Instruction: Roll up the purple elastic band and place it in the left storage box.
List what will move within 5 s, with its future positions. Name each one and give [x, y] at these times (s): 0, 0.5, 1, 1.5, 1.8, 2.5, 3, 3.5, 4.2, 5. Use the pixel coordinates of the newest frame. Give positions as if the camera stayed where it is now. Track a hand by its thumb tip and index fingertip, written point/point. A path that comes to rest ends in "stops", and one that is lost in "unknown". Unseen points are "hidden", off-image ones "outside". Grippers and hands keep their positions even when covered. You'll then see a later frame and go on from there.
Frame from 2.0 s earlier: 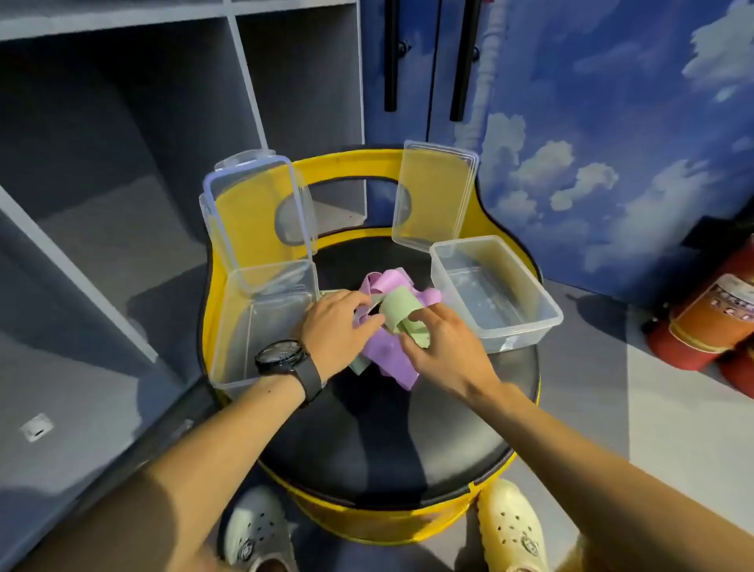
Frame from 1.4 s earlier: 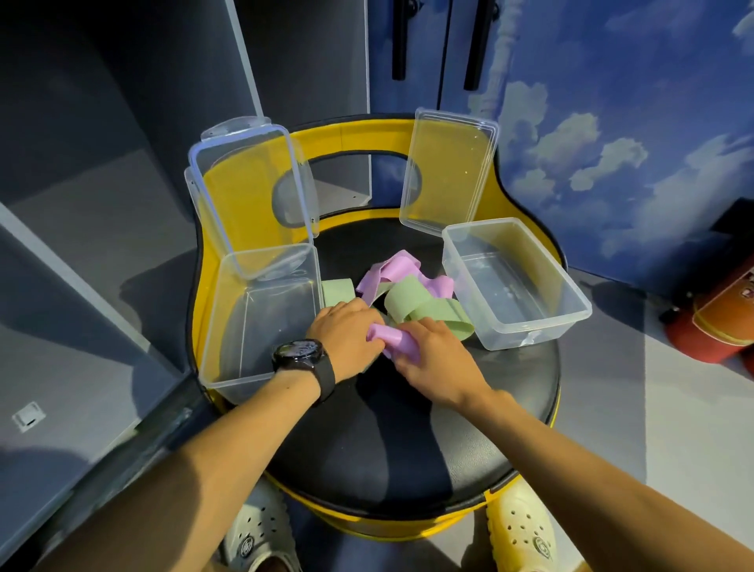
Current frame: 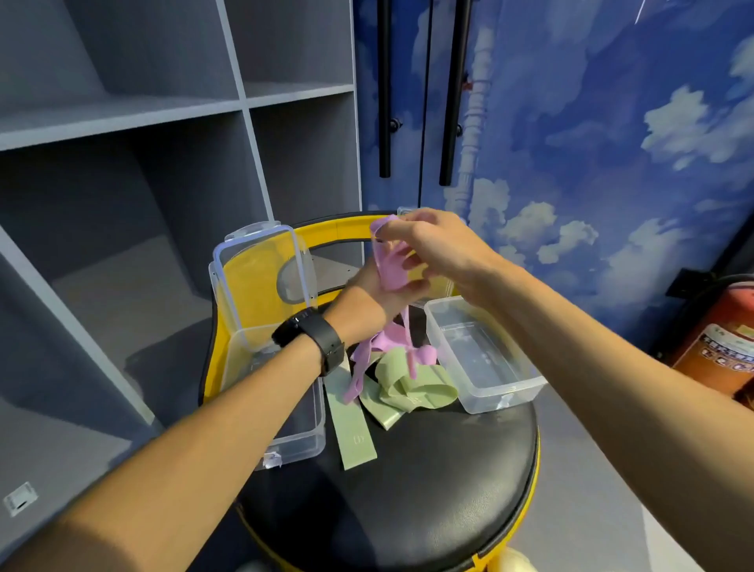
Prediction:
purple elastic band: [392, 262] [380, 236] [367, 262] [412, 303] [411, 318] [382, 331] [390, 332] [374, 387] [379, 367] [380, 341]
left hand: [409, 281]/[413, 251] [364, 216]/[372, 192] [335, 236]/[336, 199] [385, 378]/[388, 319] [401, 303]/[387, 251] [381, 256]/[393, 266] [375, 275]/[390, 261] [361, 330]/[373, 319] [367, 309]/[372, 297] [372, 291]/[376, 279]
right hand: [375, 227]/[382, 235] [403, 304]/[389, 288] [414, 287]/[416, 266] [404, 248]/[393, 222] [395, 280]/[383, 249] [402, 257]/[397, 257] [406, 266]/[397, 265] [392, 324]/[383, 320] [399, 306]/[390, 304] [395, 292]/[388, 289]

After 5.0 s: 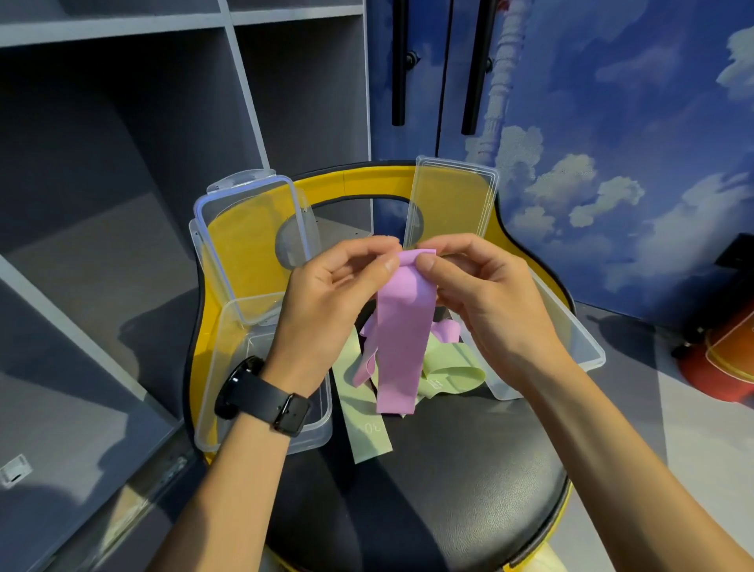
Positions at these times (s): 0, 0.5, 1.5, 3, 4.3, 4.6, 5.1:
left hand: [392, 257]/[399, 240] [394, 268]/[400, 252] [389, 270]/[392, 230] [395, 294]/[401, 270] [395, 294]/[399, 266] [394, 297]/[400, 272] [402, 287]/[403, 257]
right hand: [424, 259]/[414, 255] [419, 266]/[412, 258] [424, 276]/[413, 260] [421, 285]/[410, 282] [417, 305]/[418, 289] [417, 312]/[413, 284] [419, 308]/[424, 288]

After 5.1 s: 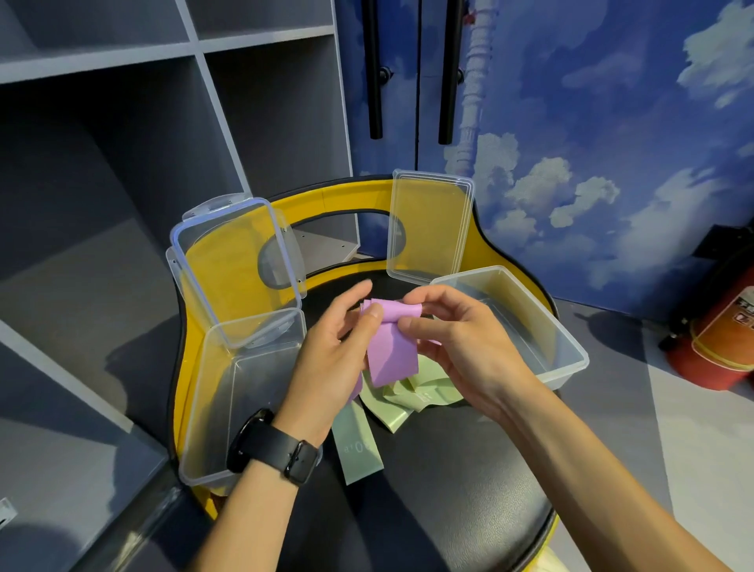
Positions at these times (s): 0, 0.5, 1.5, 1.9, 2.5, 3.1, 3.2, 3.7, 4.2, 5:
purple elastic band: [391, 340] [401, 344] [383, 328] [376, 322] [336, 379] [257, 421] [243, 436] [242, 464] [232, 477] [232, 486]
left hand: [379, 306]/[378, 275] [373, 333]/[394, 312] [376, 324]/[372, 309] [373, 318]/[373, 303] [340, 381]/[343, 368] [255, 421]/[266, 414] [239, 437]/[250, 430] [231, 451]/[246, 459] [221, 460]/[229, 468] [244, 471]/[246, 473]
right hand: [398, 324]/[401, 305] [403, 322]/[402, 307] [390, 339]/[394, 322] [379, 334]/[377, 309] [336, 385]/[344, 364] [301, 412]/[311, 362] [304, 410]/[310, 366] [320, 402]/[323, 368] [334, 398]/[336, 371] [339, 395]/[341, 371]

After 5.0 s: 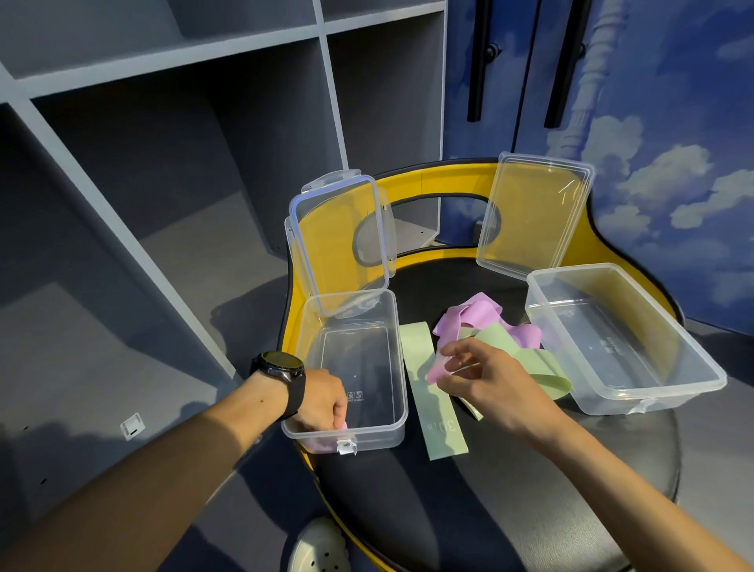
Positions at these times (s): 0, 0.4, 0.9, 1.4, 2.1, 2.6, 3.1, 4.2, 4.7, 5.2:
purple elastic band: [463, 318] [463, 318] [463, 318] [466, 317] [469, 301] [481, 246] [478, 243] [495, 305] [500, 326] [491, 307]
left hand: [336, 428]/[336, 430] [325, 424]/[332, 422] [411, 321]/[411, 334] [450, 379]/[434, 346] [459, 254]/[470, 249] [501, 123]/[522, 117] [477, 65]/[494, 56] [506, 228]/[532, 222] [500, 256]/[510, 237] [491, 215]/[510, 196]
right hand: [436, 372]/[438, 351] [442, 370]/[443, 351] [475, 362]/[475, 347] [499, 359]/[498, 342] [491, 329]/[499, 296] [471, 275]/[463, 276] [457, 344]/[454, 347] [491, 347]/[492, 284] [531, 250]/[512, 245] [540, 204]/[526, 206]

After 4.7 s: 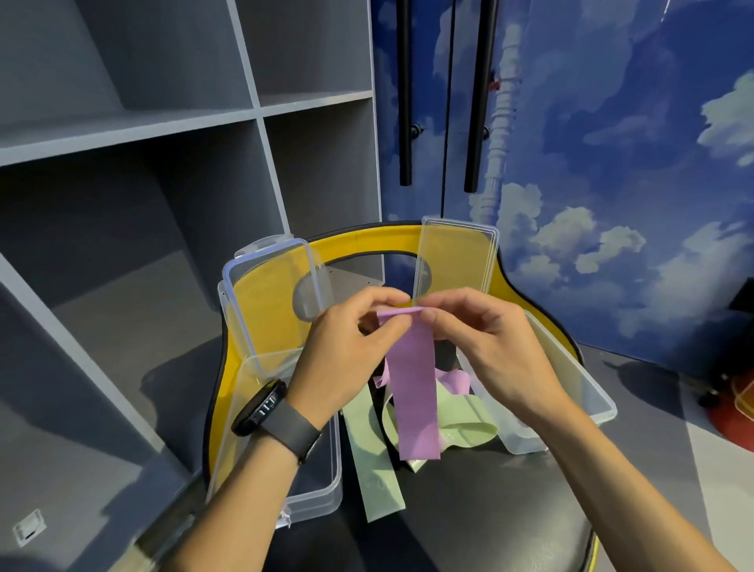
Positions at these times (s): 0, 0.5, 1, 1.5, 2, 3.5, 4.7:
purple elastic band: [413, 380] [397, 363] [418, 358] [402, 371] [410, 349] [406, 351] [413, 358]
left hand: [406, 316]/[414, 300] [390, 285]/[403, 269] [404, 287]/[404, 255] [396, 297]/[409, 281] [403, 304]/[411, 285] [404, 307]/[409, 284] [400, 313]/[404, 299]
right hand: [428, 312]/[414, 307] [422, 278]/[413, 279] [426, 282]/[416, 272] [421, 291]/[415, 287] [423, 301]/[422, 280] [423, 307]/[417, 299] [426, 328]/[420, 307]

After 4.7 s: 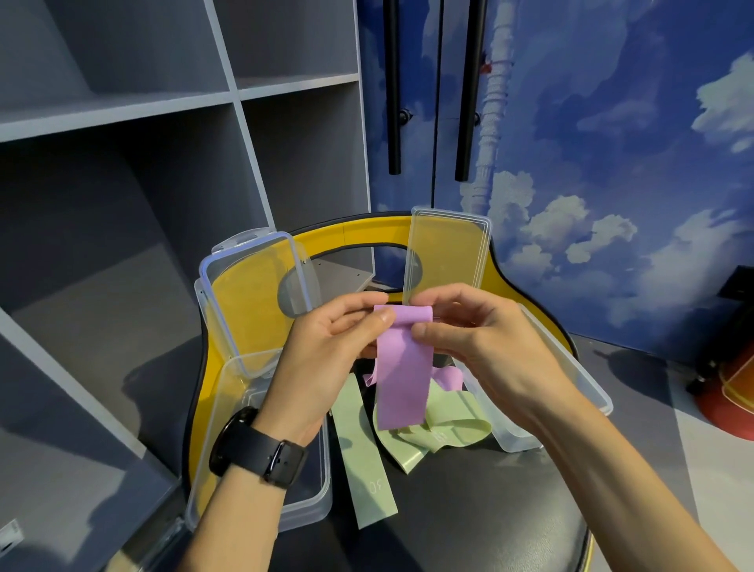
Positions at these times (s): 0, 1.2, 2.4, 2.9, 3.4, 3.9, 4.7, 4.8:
purple elastic band: [403, 363] [419, 354] [414, 356] [416, 342] [412, 345] [394, 355] [275, 426] [265, 441]
left hand: [388, 314]/[392, 298] [390, 336]/[397, 310] [391, 332]/[396, 306] [395, 335]/[397, 307] [390, 353]/[397, 328] [384, 357]/[390, 343] [280, 428]/[282, 423] [272, 434]/[269, 432]
right hand: [417, 330]/[410, 307] [433, 322]/[427, 309] [431, 335]/[429, 311] [430, 340]/[422, 322] [425, 344]/[415, 330] [400, 363]/[400, 339] [272, 441]/[279, 393] [294, 418]/[298, 370]

